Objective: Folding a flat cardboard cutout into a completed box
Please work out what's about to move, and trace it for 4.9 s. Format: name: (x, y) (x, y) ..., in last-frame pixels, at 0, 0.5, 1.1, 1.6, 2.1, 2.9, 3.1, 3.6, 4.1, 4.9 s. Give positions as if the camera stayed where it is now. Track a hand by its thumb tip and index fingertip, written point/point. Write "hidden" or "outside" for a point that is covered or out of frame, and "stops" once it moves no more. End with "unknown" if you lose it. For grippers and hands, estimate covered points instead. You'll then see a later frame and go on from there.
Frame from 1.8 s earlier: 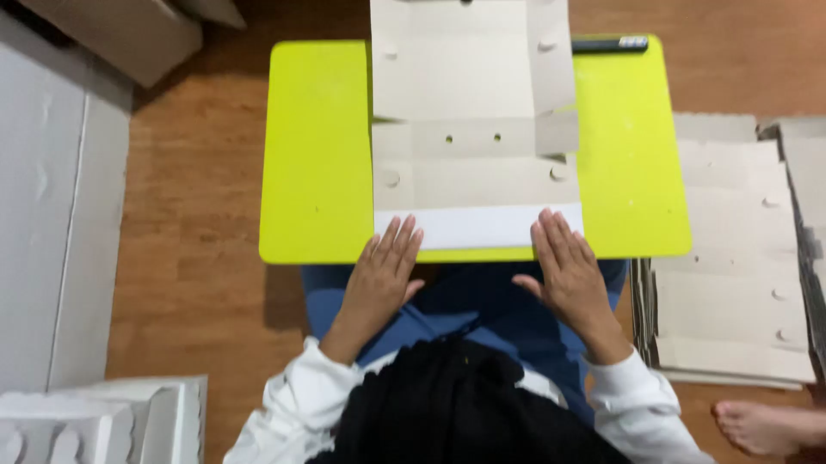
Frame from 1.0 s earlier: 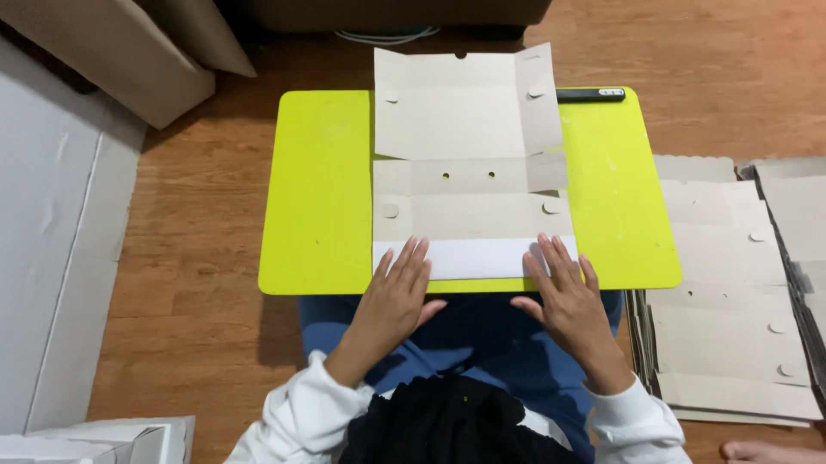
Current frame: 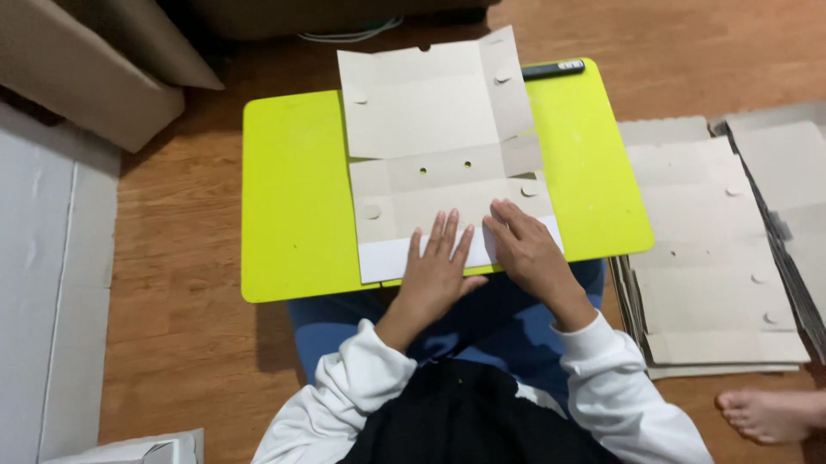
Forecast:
white and beige cardboard box cutout: (445, 157) (445, 159) (444, 160) (442, 158) (438, 159) (453, 219) (453, 202) (450, 197) stops
left hand: (485, 282)/(471, 227) (434, 219)/(417, 182) (437, 209)/(415, 173) (419, 195)/(405, 160) (441, 312)/(464, 246) (425, 226)/(453, 210) (426, 192)/(431, 181) (438, 237)/(450, 198) (455, 259)/(445, 212) (455, 256)/(445, 210)
right hand: (496, 240)/(486, 221) (467, 202)/(473, 169) (468, 203)/(479, 163) (476, 194)/(487, 158) (543, 153)/(539, 129) (511, 205)/(503, 227) (567, 129)/(532, 124) (441, 235)/(443, 206) (463, 246)/(473, 202) (446, 134)/(448, 111)

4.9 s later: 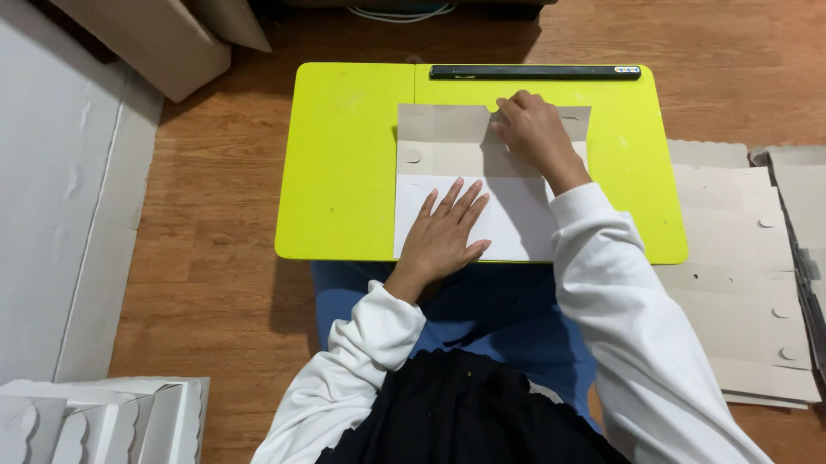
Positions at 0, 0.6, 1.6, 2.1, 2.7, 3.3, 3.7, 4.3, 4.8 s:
white and beige cardboard box cutout: (492, 184) (495, 195) (496, 196) (494, 196) (492, 195) (498, 196) (500, 193) (477, 172) (484, 146)
left hand: (490, 243)/(486, 198) (478, 204)/(485, 170) (454, 180)/(429, 143) (440, 178)/(428, 143) (392, 172)/(374, 142) (441, 174)/(439, 148) (451, 201)/(455, 155) (440, 278)/(433, 243) (432, 222)/(436, 226)
right hand: (495, 124)/(500, 102) (499, 181)/(497, 163) (521, 170)/(545, 142) (493, 166)/(516, 138) (564, 164)/(585, 140) (612, 163)/(626, 139) (591, 180)/(612, 141) (573, 259)/(580, 233) (568, 224)/(567, 215)

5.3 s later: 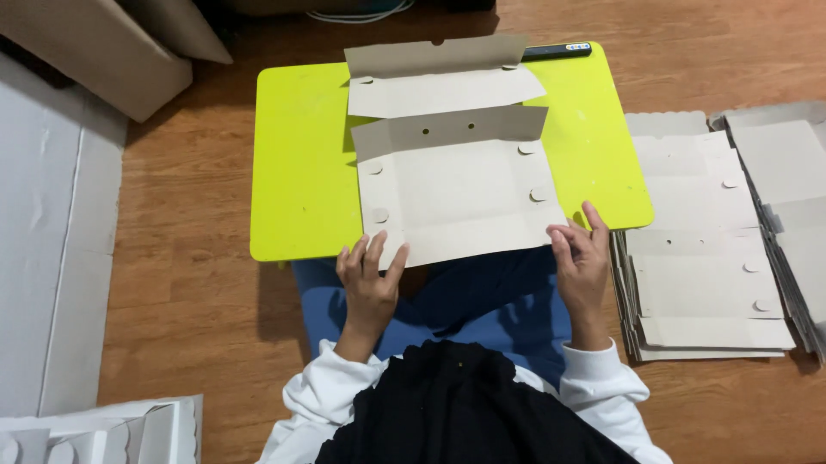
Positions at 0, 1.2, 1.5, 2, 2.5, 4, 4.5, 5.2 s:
white and beige cardboard box cutout: (450, 142) (448, 144) (445, 142) (450, 142) (450, 135) (445, 123) stops
left hand: (394, 257)/(406, 249) (430, 256)/(442, 233) (451, 274)/(440, 229) (474, 254)/(491, 223) (465, 246)/(491, 222) (478, 242)/(479, 235) (477, 247)/(492, 219) (335, 137)/(337, 120)
right hand: (556, 233)/(554, 229) (465, 278)/(475, 221) (470, 281)/(474, 217) (550, 187)/(555, 188) (527, 73)/(524, 44) (468, 185)/(479, 163) (462, 151)/(478, 125) (461, 153)/(480, 127)

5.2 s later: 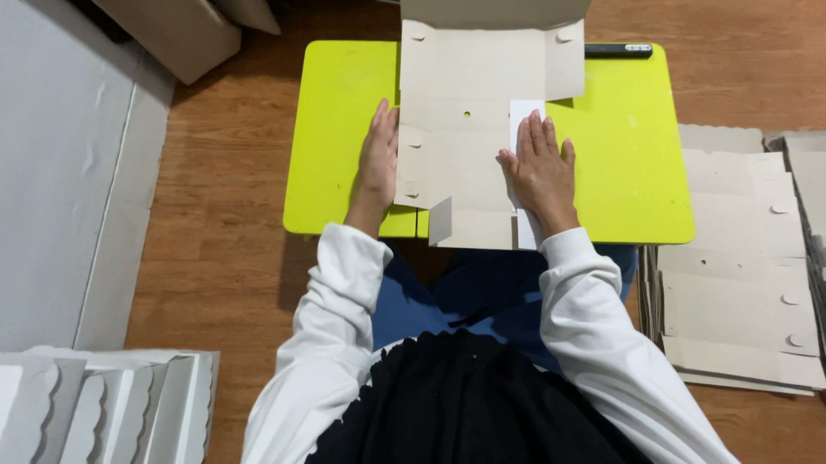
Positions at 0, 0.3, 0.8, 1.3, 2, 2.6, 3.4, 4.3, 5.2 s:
white and beige cardboard box cutout: (484, 116) (489, 115) (489, 119) (485, 142) (486, 167) (487, 168) (487, 170) (485, 197) (483, 201)
left hand: (378, 116)/(381, 100) (432, 117)/(438, 94) (496, 157)/(468, 119) (496, 181)/(466, 141) (491, 207)/(465, 166) (473, 185)/(453, 142) (448, 107)/(452, 87) (472, 149)/(456, 115) (386, 90)/(370, 78)
right hand: (501, 146)/(523, 122) (502, 147)/(522, 121) (494, 153)/(520, 124) (489, 180)/(522, 148) (607, 97)/(607, 86) (492, 124)/(511, 96) (491, 124)/(512, 94) (572, 90)/(596, 73) (494, 111)/(509, 88)

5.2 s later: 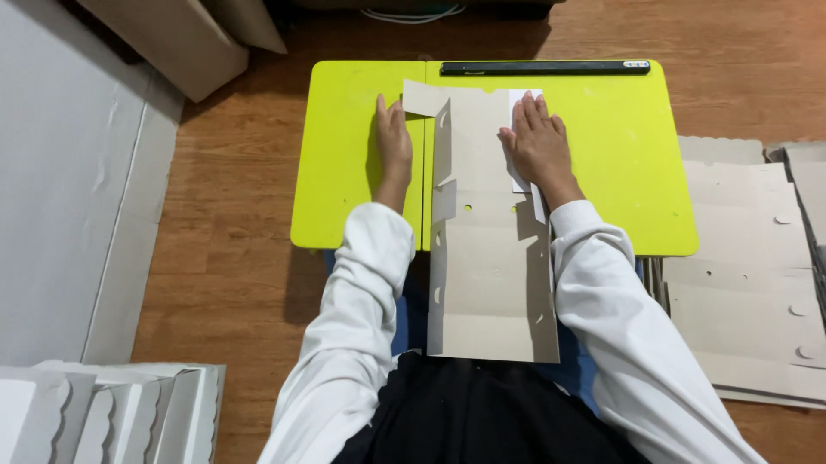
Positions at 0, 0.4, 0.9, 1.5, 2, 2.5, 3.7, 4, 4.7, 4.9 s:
white and beige cardboard box cutout: (490, 214) (491, 214) (491, 216) (491, 216) (487, 217) (491, 210) (502, 109) (504, 105) (500, 127) (502, 135)
left hand: (395, 107)/(379, 95) (483, 118)/(465, 89) (495, 136)/(474, 106) (459, 123)/(466, 110) (454, 127)/(446, 106) (443, 111)/(417, 75) (450, 152)/(448, 113) (459, 231)/(462, 190) (460, 224)/(467, 210) (454, 211)/(454, 199)
right hand: (500, 126)/(515, 103) (503, 127)/(520, 100) (507, 122)/(529, 94) (529, 122)/(526, 117) (538, 127)/(527, 112) (545, 89)/(559, 73) (571, 138)/(583, 113) (602, 163)/(619, 141) (556, 230)/(549, 218) (558, 242)/(556, 242)

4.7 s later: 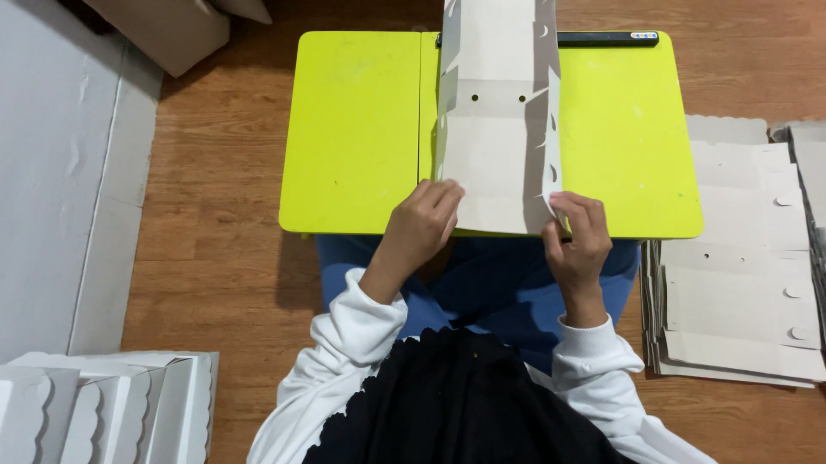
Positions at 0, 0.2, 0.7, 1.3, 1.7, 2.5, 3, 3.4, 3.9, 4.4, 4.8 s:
white and beige cardboard box cutout: (498, 103) (501, 111) (510, 120) (509, 121) (502, 116) (501, 117) (497, 118) stops
left hand: (456, 206)/(463, 192) (450, 192)/(449, 180) (443, 184)/(437, 187) (436, 185)/(432, 189) (437, 186)/(434, 185) (444, 190)/(436, 187) (429, 180)/(427, 179) (423, 180)/(424, 172) (437, 230)/(426, 162) (431, 199)/(416, 162) (447, 192)/(428, 160)
right hand: (555, 212)/(548, 200) (557, 225)/(555, 225) (544, 262)/(546, 215) (599, 210)/(563, 189) (579, 224)/(576, 206) (562, 204)/(572, 210) (568, 251)/(580, 209) (558, 247)/(577, 219) (571, 204)/(578, 209) (565, 194)/(567, 193) (565, 191)/(564, 190)

